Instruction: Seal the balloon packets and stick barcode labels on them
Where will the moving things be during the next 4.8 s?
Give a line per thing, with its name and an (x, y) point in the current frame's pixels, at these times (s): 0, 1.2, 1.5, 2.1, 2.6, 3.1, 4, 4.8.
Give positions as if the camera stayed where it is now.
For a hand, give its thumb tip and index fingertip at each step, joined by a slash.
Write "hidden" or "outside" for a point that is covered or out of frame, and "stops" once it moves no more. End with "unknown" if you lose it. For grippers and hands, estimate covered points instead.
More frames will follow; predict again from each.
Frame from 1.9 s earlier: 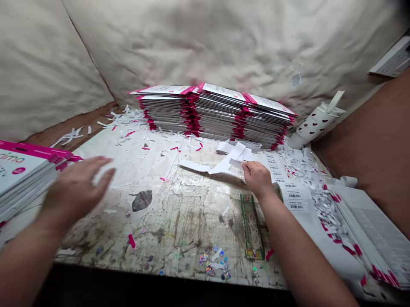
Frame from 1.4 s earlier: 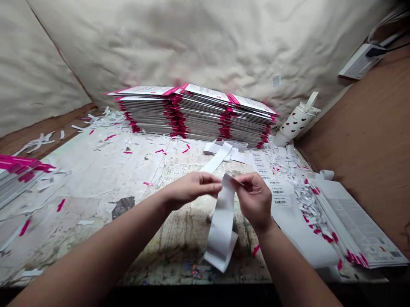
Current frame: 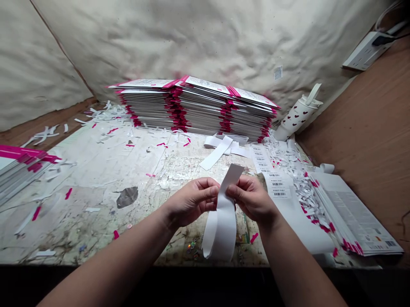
bundle of balloon packets: hidden hidden hidden (257, 91) (239, 84) (241, 90) (208, 177) (241, 224)
white paper strip: (223, 217) (189, 176) (193, 207) (201, 202) stops
white paper strip: (210, 235) (214, 203) (223, 184) (230, 176) stops
left hand: (221, 189)/(217, 192) (162, 186)/(156, 193) (164, 204)/(158, 206) (166, 185)/(168, 175) (208, 82)/(214, 78) (187, 85)/(192, 76) (179, 162)/(201, 174) (231, 266)/(215, 201)
right hand: (230, 188)/(227, 194) (250, 157)/(250, 158) (249, 150)/(250, 146) (253, 100)/(251, 93) (256, 93)/(251, 89) (252, 97)/(247, 91) (242, 163)/(223, 156) (243, 239)/(254, 212)

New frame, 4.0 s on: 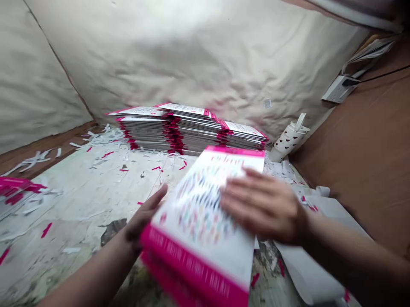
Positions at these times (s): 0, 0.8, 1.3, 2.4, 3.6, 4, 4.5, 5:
bundle of balloon packets: (205, 217) (241, 269) (323, 243) (185, 242) stops
white paper strip: (197, 236) (197, 236) (197, 242) (148, 238) stops
white paper strip: (228, 204) (228, 204) (228, 204) (228, 204) (228, 204) (224, 191) (197, 185) (192, 185)
long barcode label sheet: (301, 260) (301, 260) (301, 260) (297, 224) (308, 243) (313, 249) (305, 226) (304, 230)
left hand: (175, 197)/(198, 208) outside/(212, 245) (152, 269)/(167, 242) (228, 265)/(232, 261) (300, 206)/(300, 207) (299, 206)/(300, 206) (289, 187)/(289, 188) (288, 178)/(289, 185)
right hand: (240, 202)/(221, 197) (244, 293)/(254, 255) (336, 241)/(333, 218) (324, 227)/(324, 220) (308, 227)/(309, 212) (307, 224)/(310, 221) (330, 226)/(334, 209) (336, 256)/(335, 247)

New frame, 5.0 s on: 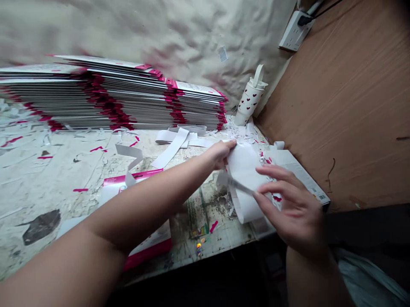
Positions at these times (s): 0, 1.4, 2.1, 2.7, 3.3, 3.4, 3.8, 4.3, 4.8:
bundle of balloon packets: (138, 217) (138, 217) (138, 217) (126, 230) (117, 244) (119, 243) (116, 244) (135, 225) (133, 222)
white paper strip: (69, 226) (160, 196) (114, 210) (117, 218) (131, 208) (108, 227) (98, 236) (126, 212) (126, 212)
white paper strip: (131, 159) (83, 160) stops
long barcode label sheet: (245, 179) (229, 188) stops
barcode label: hidden hidden (115, 179) (115, 187) (116, 195) (114, 197) (116, 199) (173, 162) (170, 174)
left hand: (238, 136)/(241, 143) (82, 243)/(75, 234) (103, 217)/(94, 226) (115, 218)/(112, 226) (127, 213)/(123, 223) (98, 219)/(97, 225) (66, 276)/(75, 248) (85, 248)/(88, 225) (79, 240)/(85, 220)
right hand: (260, 192)/(258, 185) (174, 204)/(175, 170) (135, 210)/(114, 181) (127, 244)/(109, 212) (134, 247)/(121, 207) (133, 248)/(117, 210) (134, 245)/(124, 207) (153, 220)/(176, 181) (155, 221)/(163, 186)

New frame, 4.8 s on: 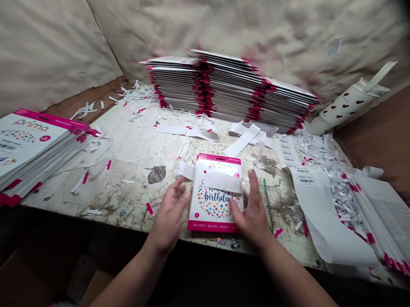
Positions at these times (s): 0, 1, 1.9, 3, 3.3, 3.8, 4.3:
white paper strip: (221, 182) (250, 188) (249, 179) (215, 188) (218, 187) stops
barcode label: (258, 164) (274, 145) (270, 135) (221, 164) (229, 166) (223, 168) (223, 166)
left hand: (189, 191)/(185, 178) (193, 179)/(191, 170) unknown
right hand: (233, 200)/(251, 173) (255, 181)/(275, 159) (251, 184)/(269, 156) (225, 202)/(224, 173) (227, 205)/(230, 176) (226, 207)/(227, 177) (225, 207)/(230, 180)

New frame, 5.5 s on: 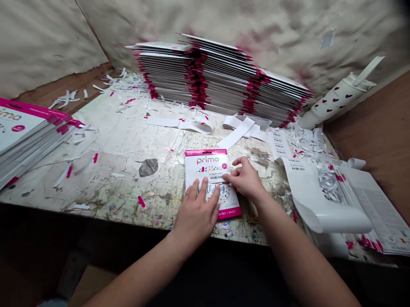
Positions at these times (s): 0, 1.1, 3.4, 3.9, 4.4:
bundle of balloon packets: (210, 185) (211, 185) outside stops
white paper strip: (208, 179) (205, 178) outside stops
white paper strip: (179, 124) (179, 124) (177, 121) (177, 159) (206, 157)
barcode label: (217, 178) (217, 177) outside stops
left hand: (218, 205)/(220, 188) (226, 217)/(226, 191) (112, 131)/(98, 113) (186, 156)/(189, 156) (200, 183)/(209, 165)
right hand: (226, 174)/(232, 166) (208, 157)/(208, 158) (208, 130)/(209, 117) (234, 153)/(225, 136) (247, 161)/(245, 142)

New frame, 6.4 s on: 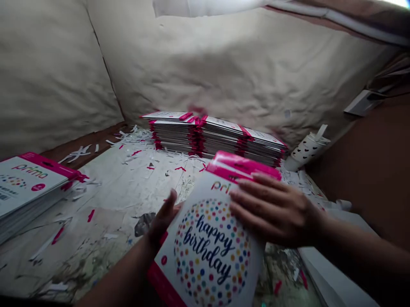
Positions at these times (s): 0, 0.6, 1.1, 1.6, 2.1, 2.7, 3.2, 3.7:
bundle of balloon packets: (208, 239) (262, 244) (284, 239) (209, 284) (213, 224) (218, 215) stops
white paper strip: hidden (195, 228) (195, 228) (236, 220) (178, 216) (201, 216) stops
long barcode label sheet: (320, 260) (320, 260) (320, 260) (320, 260) (320, 260) (320, 260) (353, 244) (380, 248)
right hand: (254, 208)/(237, 199) (267, 270)/(272, 231) (292, 257)/(292, 247) (225, 251)/(215, 234) (224, 219)/(223, 211) (328, 219)/(337, 223) (317, 223)/(327, 221) (328, 218)/(327, 207)

